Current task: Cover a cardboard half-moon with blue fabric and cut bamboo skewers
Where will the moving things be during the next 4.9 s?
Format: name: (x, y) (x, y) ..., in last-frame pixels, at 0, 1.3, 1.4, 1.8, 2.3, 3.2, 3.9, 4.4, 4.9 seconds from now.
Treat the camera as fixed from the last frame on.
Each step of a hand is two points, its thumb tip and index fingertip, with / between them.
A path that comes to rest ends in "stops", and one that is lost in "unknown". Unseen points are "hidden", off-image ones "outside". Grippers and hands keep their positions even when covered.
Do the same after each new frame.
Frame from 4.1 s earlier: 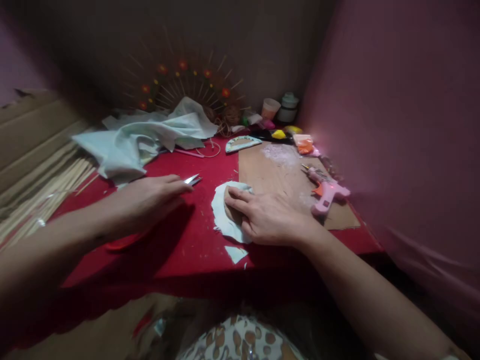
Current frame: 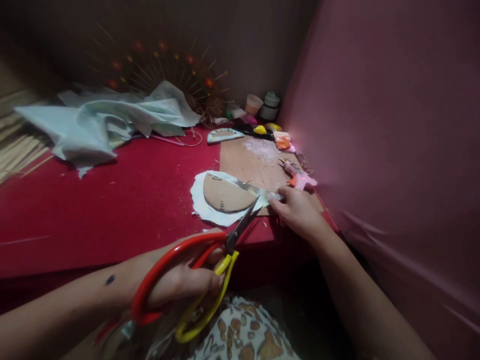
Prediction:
red and yellow scissors: (206, 265) (228, 266) (227, 266) (229, 261) (225, 258) (231, 252) (234, 254) (242, 253) (247, 254)
left hand: (224, 286)/(225, 288) (239, 276)/(238, 267) (239, 276)/(239, 268) (245, 270)/(245, 257) (246, 264)/(242, 258) (249, 272)/(245, 279) (260, 258)/(252, 271) (257, 274)/(260, 275) (272, 253)/(264, 276)

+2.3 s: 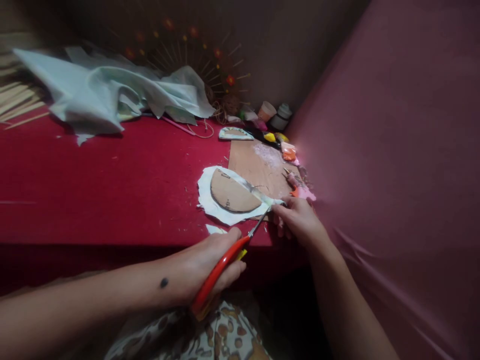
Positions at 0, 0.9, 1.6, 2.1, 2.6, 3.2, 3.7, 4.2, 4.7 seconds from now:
red and yellow scissors: (231, 256) (238, 251) (239, 254) (246, 254) (251, 255) (259, 256) (267, 256) (271, 250) (262, 260)
left hand: (248, 265)/(242, 259) (251, 273)/(245, 279) (262, 261)/(251, 273) (256, 277)/(258, 278) (272, 258)/(262, 280) (275, 267)/(284, 277) (285, 259)/(292, 274) (295, 250)/(299, 267) (293, 265)/(289, 276)
right hand: (273, 210)/(276, 217) (273, 211)/(276, 214) (274, 211)/(276, 214) (273, 210)/(276, 215) (272, 209)/(275, 215) (273, 210)/(275, 216) (275, 208)/(279, 215) (277, 210)/(278, 216) (304, 199)/(303, 209)

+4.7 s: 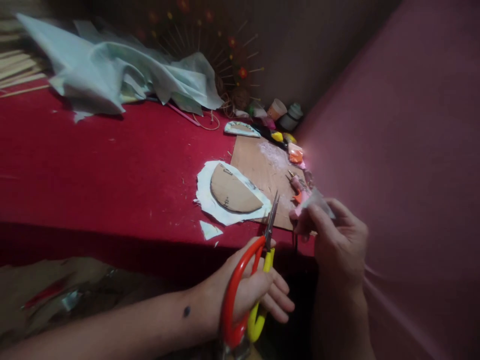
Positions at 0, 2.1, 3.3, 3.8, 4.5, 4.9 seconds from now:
red and yellow scissors: (257, 268) hidden (67, 134) stops
right hand: (309, 206)/(306, 216) (235, 186)/(240, 174) (232, 188)/(242, 184) (239, 188)/(235, 188) (256, 191)/(247, 190) (257, 195)/(249, 190)

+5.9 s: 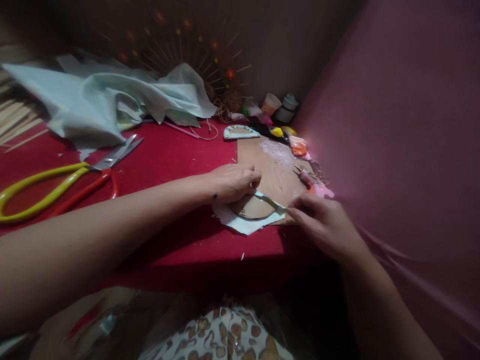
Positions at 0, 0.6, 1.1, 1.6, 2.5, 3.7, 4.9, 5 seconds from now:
cardboard half-moon with blue fabric: (251, 207) (248, 207) (249, 207) (247, 208) (235, 200) (237, 198) (241, 199) (241, 199)
left hand: (253, 190)/(253, 190) (253, 189)/(252, 189) (254, 189)/(251, 189) (252, 188)/(251, 188) (223, 172)/(222, 174) (223, 171)/(222, 172) (231, 180)/(228, 170) (230, 180)/(228, 170)
right hand: (292, 211)/(291, 220) (265, 199)/(262, 190) (269, 194)/(265, 198) (265, 195)/(257, 187) (249, 214)/(245, 198) (247, 214)/(238, 196) (248, 226)/(251, 184) (249, 227)/(253, 184)

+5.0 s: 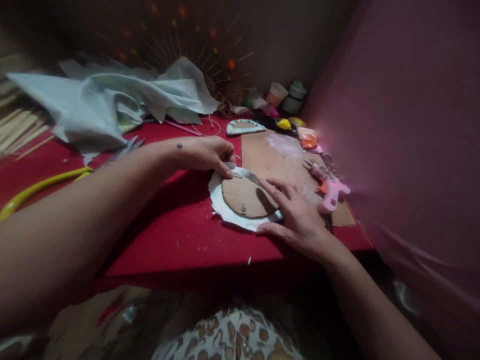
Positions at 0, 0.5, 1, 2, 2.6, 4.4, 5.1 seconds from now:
cardboard half-moon with blue fabric: (247, 198) (246, 198) (241, 198) (236, 198) (236, 199) (330, 215) (270, 209)
left hand: (235, 178)/(232, 168) (235, 177)/(232, 170) (232, 179)/(230, 175) (244, 162)/(233, 173) (246, 184)/(243, 179) unknown
right hand: (255, 229)/(258, 182) (274, 196)/(272, 174) (259, 183)/(254, 188) (245, 214)/(248, 205) (244, 214)/(247, 193) (186, 170)/(181, 89) (378, 190)/(268, 107)

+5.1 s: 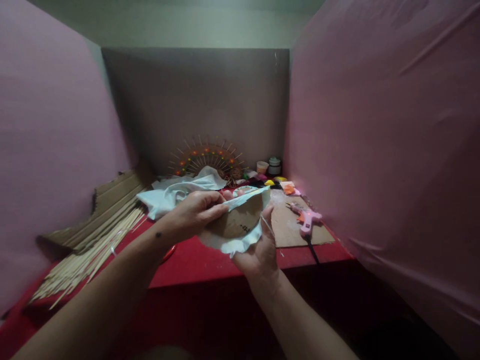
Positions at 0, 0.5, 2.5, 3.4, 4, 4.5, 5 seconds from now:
red and yellow scissors: (168, 253) (168, 253) (155, 234) (219, 245) (214, 242) (207, 253) (206, 254)
cardboard half-moon with blue fabric: (239, 220) (234, 220) (225, 172) (212, 178) (219, 186) (217, 190) (213, 191)
left hand: (231, 208)/(221, 218) (225, 206)/(217, 218) (176, 236)/(172, 240) (234, 248)/(236, 239) (229, 235)/(231, 238) (223, 247)/(222, 245) (219, 261)/(225, 249)
right hand: (268, 205)/(232, 190) (274, 209)/(230, 189) (221, 173)/(225, 177) (205, 176)/(211, 180) (213, 182)/(216, 179) (211, 186)/(213, 186) (209, 187)/(211, 186)

